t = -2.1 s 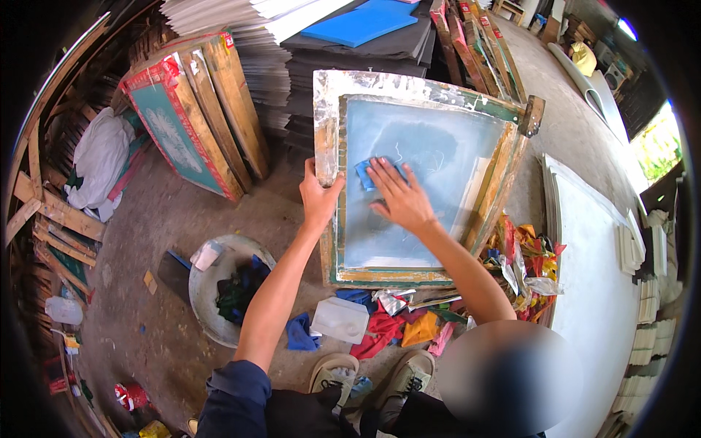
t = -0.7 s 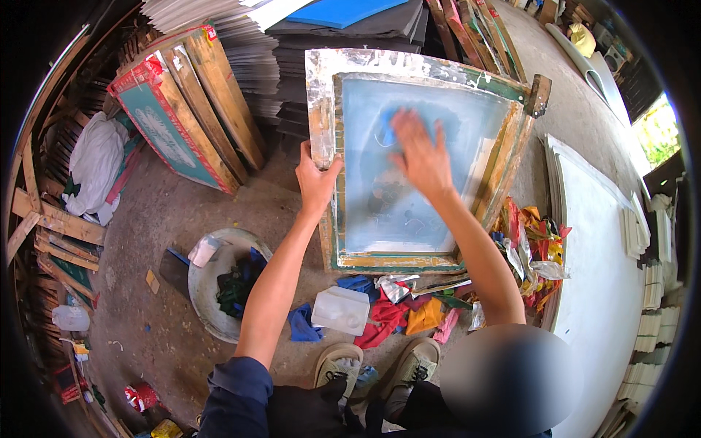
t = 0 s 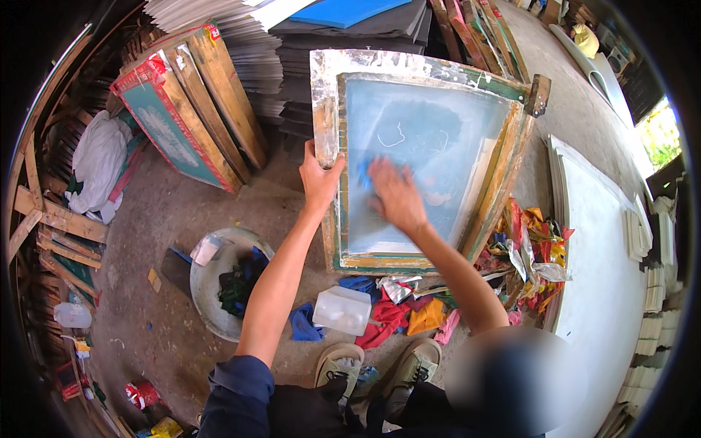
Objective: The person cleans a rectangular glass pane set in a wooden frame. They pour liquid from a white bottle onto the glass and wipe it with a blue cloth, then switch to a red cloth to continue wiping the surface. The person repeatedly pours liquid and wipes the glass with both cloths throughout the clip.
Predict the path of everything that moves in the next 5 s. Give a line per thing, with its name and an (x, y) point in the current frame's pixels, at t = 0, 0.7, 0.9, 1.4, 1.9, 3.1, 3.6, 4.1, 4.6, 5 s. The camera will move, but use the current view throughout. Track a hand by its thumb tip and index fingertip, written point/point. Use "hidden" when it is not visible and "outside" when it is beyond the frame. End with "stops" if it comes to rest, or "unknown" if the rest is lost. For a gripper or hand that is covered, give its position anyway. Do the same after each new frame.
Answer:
light blue cloth: (370, 173) (407, 185) (407, 186) (391, 183) (425, 198) (427, 285) (411, 299) stops
left hand: (342, 155)/(327, 145) (346, 155)/(331, 145) (344, 151)/(330, 142) (346, 149)/(332, 139) (350, 148)/(331, 139) (410, 281)/(410, 271) (375, 235)/(370, 225) (228, 280)/(224, 277) (278, 288)/(260, 265) (251, 269)/(245, 259)
right hand: (371, 201)/(371, 167) (413, 208)/(409, 179) (406, 204)/(415, 173) (404, 202)/(402, 173) (431, 195)/(425, 180) (440, 281)/(443, 272) (410, 222)/(402, 216) (251, 264)/(250, 261) (281, 257)/(276, 256) (251, 252)/(241, 244)

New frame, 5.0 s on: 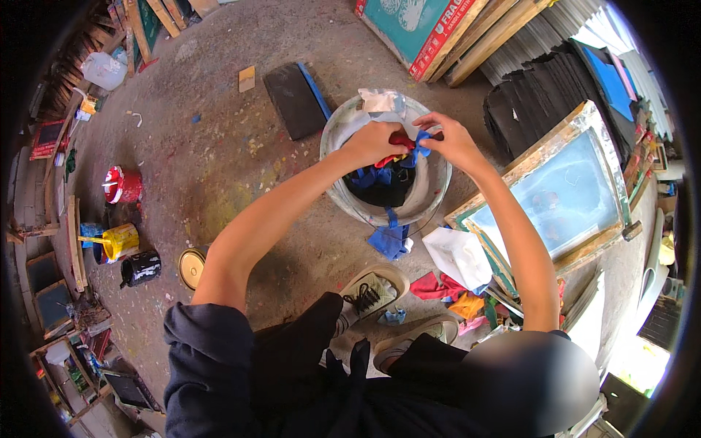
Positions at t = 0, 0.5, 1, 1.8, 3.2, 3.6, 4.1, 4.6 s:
red cloth: (396, 147) (387, 171) (387, 171) (413, 151) (571, 180) (563, 176) (561, 184) (577, 171)
dark blue fabric scrap: (419, 148) (427, 153) (391, 153) (367, 165) stops
left hand: (406, 154)/(400, 140) (420, 156)/(416, 146) (393, 146)/(386, 137) (412, 147)/(411, 125) (548, 148)/(533, 144) stops
right hand: (423, 143)/(418, 127) (434, 147)/(432, 130) (424, 159)/(422, 146) (436, 135)/(430, 136) (553, 176)/(571, 167) (555, 185)/(565, 168) (534, 193)/(553, 176) (548, 179)/(564, 163)

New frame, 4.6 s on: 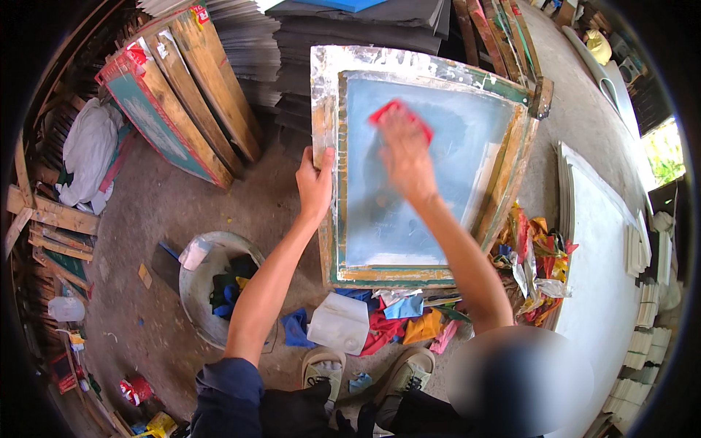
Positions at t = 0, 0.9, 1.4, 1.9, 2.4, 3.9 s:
wooden-framed blue pane: (419, 170) (437, 171) (437, 166) (433, 168) (443, 173) (418, 176)
red cloth: (400, 120) (478, 141) (410, 108) (428, 138) (428, 179) (391, 249)
left hand: (331, 147)/(326, 151) (337, 141)/(332, 137) (344, 141)/(336, 139) (345, 141)/(335, 139) (351, 140)/(340, 136) (353, 152)/(314, 119)
right hand: (383, 160)/(380, 129) (441, 163)/(451, 135) (394, 143)/(389, 113) (405, 176)/(401, 150) (406, 204)/(405, 179) (402, 256)/(395, 250)

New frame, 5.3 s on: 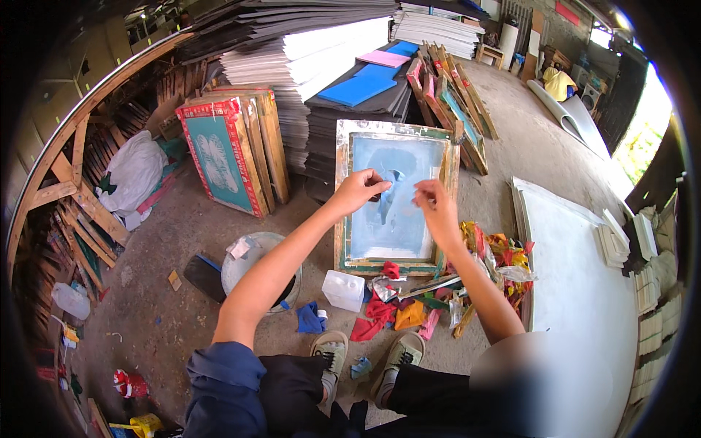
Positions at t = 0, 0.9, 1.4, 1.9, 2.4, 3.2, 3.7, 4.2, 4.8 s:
light blue cloth: (389, 192) (383, 267) (390, 258) (388, 268) (392, 258) (394, 198) (378, 225) (382, 220) (394, 206)
white plastic jug: (344, 290) (346, 286) (346, 263) (347, 261) (343, 272) (337, 296) stops
left hand: (391, 184)/(384, 189) (339, 297)/(338, 267) (374, 254)/(362, 227) (383, 255)/(372, 235) (373, 255)/(357, 235) (334, 215)/(329, 212) (341, 198)/(340, 201) stops
right hand: (411, 197)/(414, 188) (387, 261)/(384, 257) (391, 247)/(388, 239) (392, 249)/(389, 251) (398, 243)/(393, 245) (391, 206)/(395, 198) (375, 244)/(372, 225) (377, 235)/(376, 218) (385, 227)/(384, 209)

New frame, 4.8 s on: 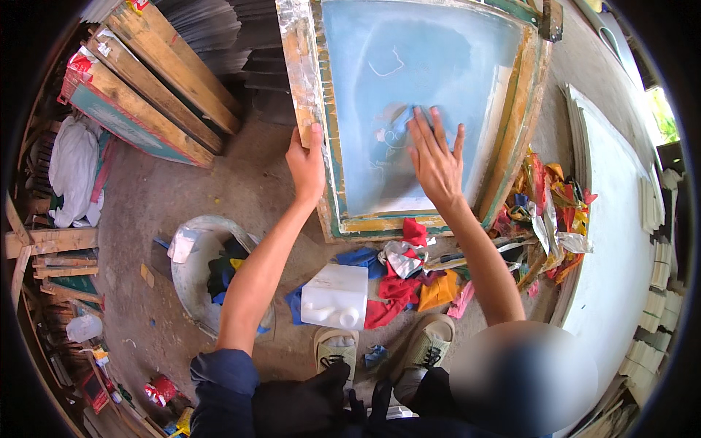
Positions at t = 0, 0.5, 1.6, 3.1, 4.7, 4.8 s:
light blue cloth: (418, 123) (425, 143) (386, 175) (419, 170) (446, 133) (435, 150)
right hand: (403, 158)/(401, 130) (407, 176)/(408, 145) (387, 202)/(372, 181) (397, 193)/(398, 168) (424, 163)/(423, 137) (422, 167)/(422, 142)

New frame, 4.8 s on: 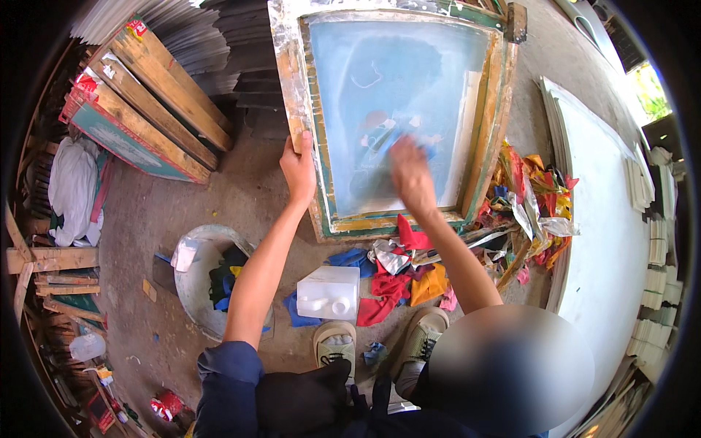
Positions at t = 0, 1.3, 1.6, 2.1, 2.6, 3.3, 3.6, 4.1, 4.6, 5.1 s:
wooden-framed blue pane: (394, 117) (392, 117) (391, 116) (393, 112) (395, 115) (404, 116) (397, 117) (412, 116) (410, 115) (401, 116)
light blue cloth: (405, 149) (434, 199) stops
red cloth: (412, 234) (411, 114) (349, 184) (385, 115) (366, 175) (400, 139) (414, 128) (357, 188) (388, 173) (401, 168)
right hand: (397, 168)/(395, 144) (386, 125)/(401, 99) (345, 207)/(335, 183) (380, 141)/(377, 115) (367, 201)/(353, 181) (396, 165)/(392, 142) (408, 156)/(407, 130) (358, 213)/(346, 192) (388, 197)/(379, 178) (385, 201)/(378, 179)

